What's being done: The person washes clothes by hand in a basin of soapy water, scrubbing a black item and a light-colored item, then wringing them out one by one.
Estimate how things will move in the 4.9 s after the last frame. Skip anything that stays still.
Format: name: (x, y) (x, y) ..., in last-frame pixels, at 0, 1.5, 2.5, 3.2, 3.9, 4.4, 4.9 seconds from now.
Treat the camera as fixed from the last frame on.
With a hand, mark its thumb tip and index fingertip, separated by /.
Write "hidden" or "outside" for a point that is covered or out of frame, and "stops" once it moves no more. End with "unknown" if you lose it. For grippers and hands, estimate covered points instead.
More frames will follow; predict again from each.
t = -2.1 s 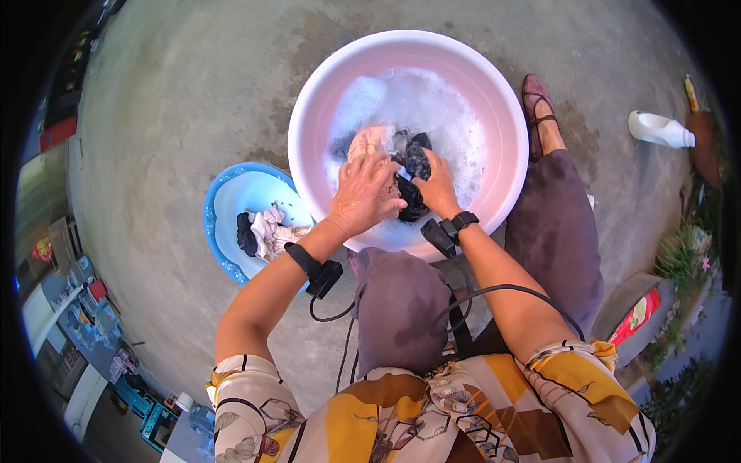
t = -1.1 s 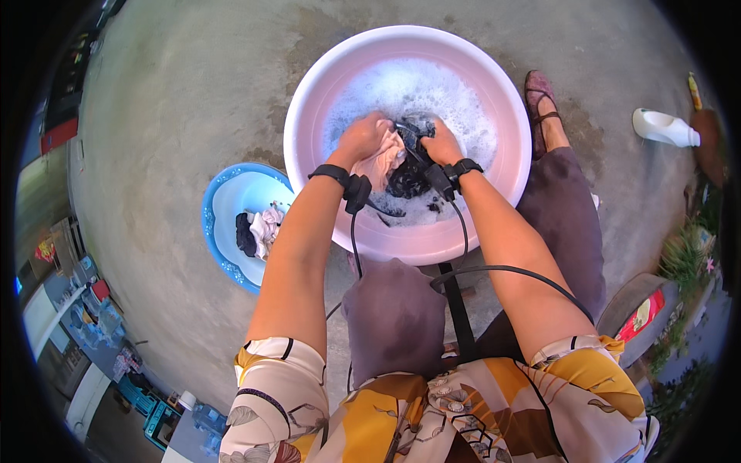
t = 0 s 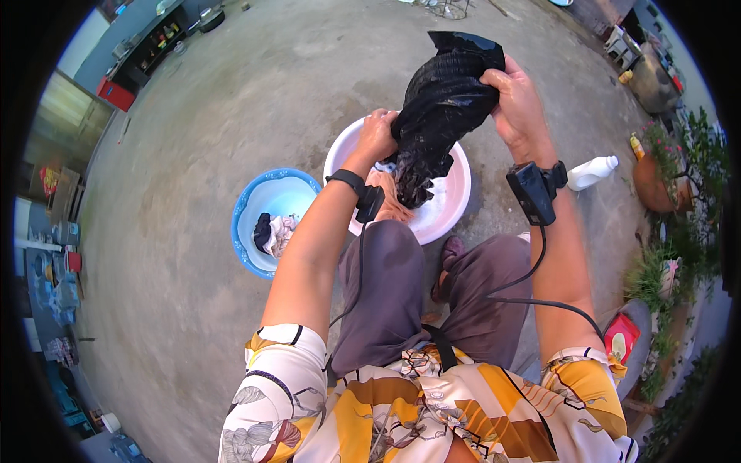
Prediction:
black garment: (440, 110) (417, 169) (458, 73) (401, 163) (407, 170) (409, 119) (392, 48)
left hand: (393, 136)/(400, 114) (391, 163)/(397, 160) outside (397, 196)/(400, 164) (376, 185)/(376, 187) (391, 94)/(407, 90) outside
right hand: (481, 75)/(474, 54) (450, 152)/(446, 155) (503, 106)/(495, 103) (404, 201)/(404, 164) (401, 188)/(406, 185) (428, 134)/(414, 158) (464, 107)/(412, 105)

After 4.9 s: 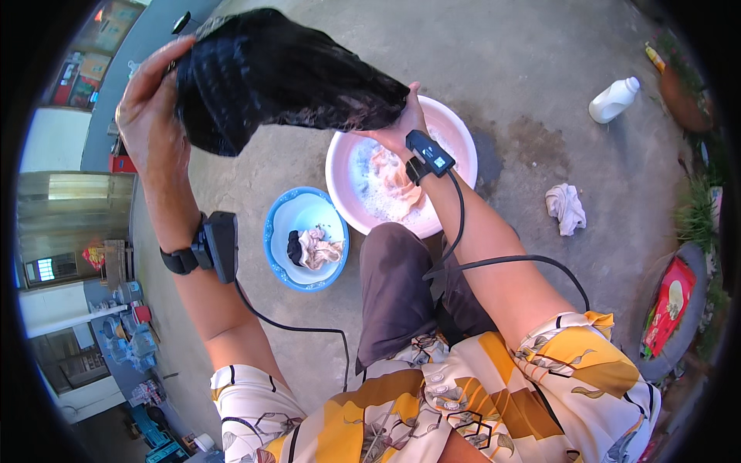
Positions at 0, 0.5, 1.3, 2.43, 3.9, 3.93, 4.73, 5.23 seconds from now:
black garment: (284, 79) (380, 143) (369, 155) (409, 114) (390, 111) (392, 110) (399, 151) (400, 152)
left hand: (177, 71)/(183, 44) (341, 191)/(348, 184) (393, 133)/(386, 116) (384, 122)/(378, 113) (375, 104)/(366, 103) (368, 101)/(360, 104) (384, 192)/(393, 158) (380, 186)/(382, 187)
right hand: (412, 82)/(361, 101) (379, 108)/(376, 109) (392, 150)/(388, 149) (401, 108)/(397, 109) (392, 108)/(388, 111) (389, 105)/(384, 108) (421, 183)/(399, 153) (426, 169)/(416, 158)

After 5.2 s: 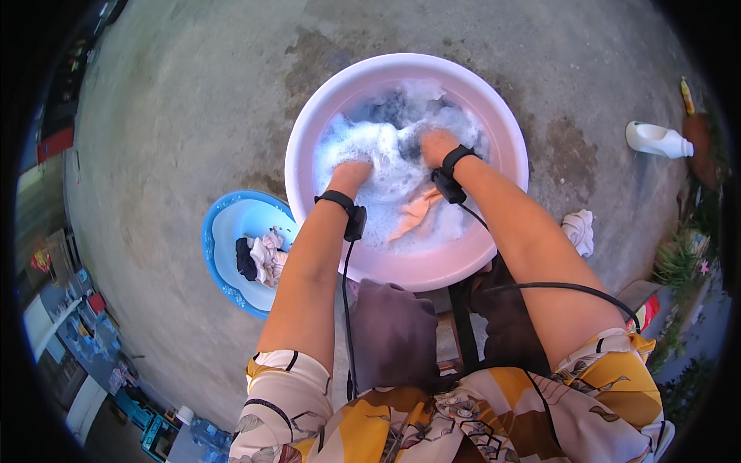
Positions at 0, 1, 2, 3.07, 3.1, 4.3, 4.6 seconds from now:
black garment: (401, 122) (530, 361) (397, 153) (696, 369) (710, 320) (328, 68) (440, 162)
right hand: (435, 154)/(422, 134) (504, 103)/(509, 95) (425, 174)/(424, 171) (416, 118)/(465, 51) (429, 98)/(461, 52) (477, 129)/(461, 79) (536, 68)/(422, 58)

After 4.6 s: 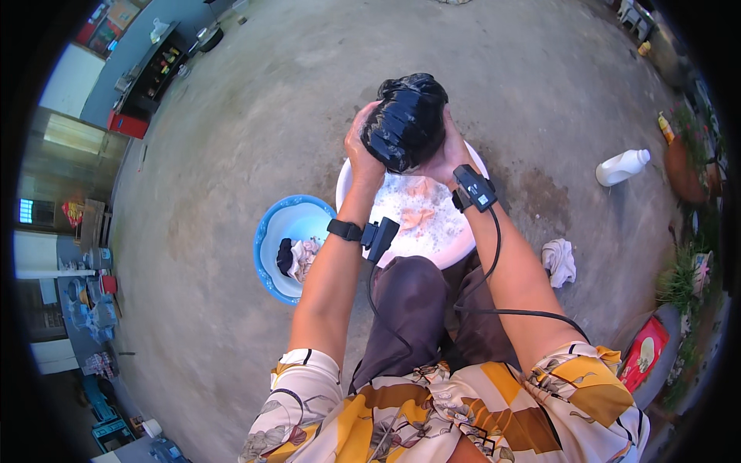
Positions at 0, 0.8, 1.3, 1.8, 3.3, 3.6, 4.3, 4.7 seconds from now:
black garment: (405, 122) (403, 140) (403, 151) (399, 154) (315, 235) stops
peach garment: (416, 208) (416, 208) (416, 208) (416, 208) (408, 184) (411, 176) (418, 91) (317, 31)
left hand: (378, 120)/(376, 103) (396, 110)/(385, 108) (386, 123)/(401, 134) (397, 129)/(410, 140) (400, 181)/(404, 165) (386, 172)/(386, 156) (371, 37)/(379, 27) outside
right hand: (444, 103)/(411, 111) (426, 124)/(413, 120) (423, 131)/(414, 122) (407, 132)/(403, 122) (488, 117)/(476, 114) (497, 111)/(488, 106) (456, 127)/(458, 106) (401, 119)/(413, 96)

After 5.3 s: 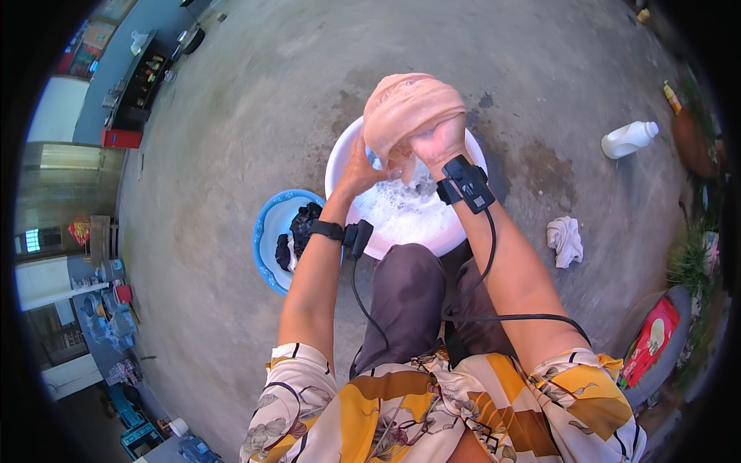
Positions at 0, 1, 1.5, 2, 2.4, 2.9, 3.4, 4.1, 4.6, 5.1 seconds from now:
peach garment: (411, 112) (390, 108) (386, 111) (374, 138) (361, 170) (318, 183) (282, 207) stops
grey garment: hidden hidden hidden hidden hidden (369, 158) (369, 158) (393, 166) (400, 141) (401, 162)
left hand: (384, 156)/(374, 136) (372, 106)/(379, 93) (366, 93)/(361, 86) (378, 106)/(393, 118) (403, 137)/(405, 147) (298, 152)/(305, 158) (389, 196)/(386, 165) (381, 162)/(387, 156) (409, 112)/(393, 118) (374, 186)/(368, 173)
right hand: (441, 85)/(424, 80) (436, 85)/(411, 85) (421, 96)/(410, 93) (393, 129)/(389, 125) (372, 172)/(376, 169) (397, 130)/(390, 127) (481, 110)/(473, 103) (422, 130)/(429, 147) (405, 124)/(397, 123) (430, 133)/(453, 129)

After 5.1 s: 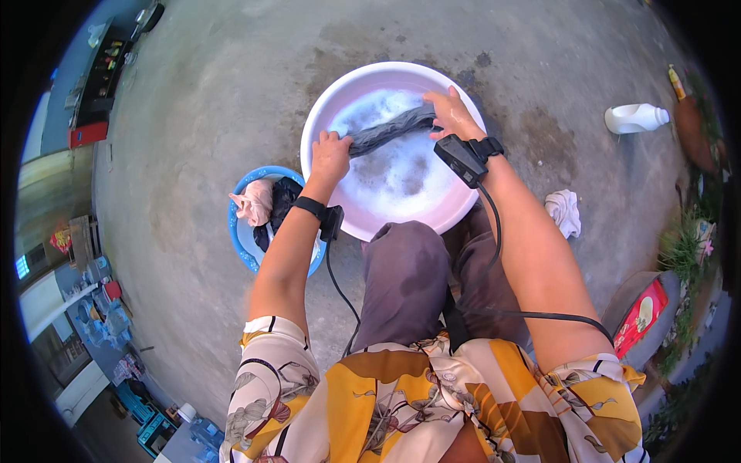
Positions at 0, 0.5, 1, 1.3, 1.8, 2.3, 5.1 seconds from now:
grey garment: (389, 130) (412, 152) (347, 125) (348, 118) (359, 103) (370, 87) outside
left hand: (358, 156)/(351, 141) (398, 186)/(393, 170) (324, 158)/(336, 107) (293, 120)/(299, 106) (349, 67)/(355, 68) (325, 47)/(338, 39) (345, 326)/(340, 322)
right hand: (424, 98)/(449, 92) (438, 92)/(434, 92) (387, 98)/(368, 104) (379, 107)/(359, 101) (359, 121)/(356, 103) (402, 94)/(371, 92) unknown

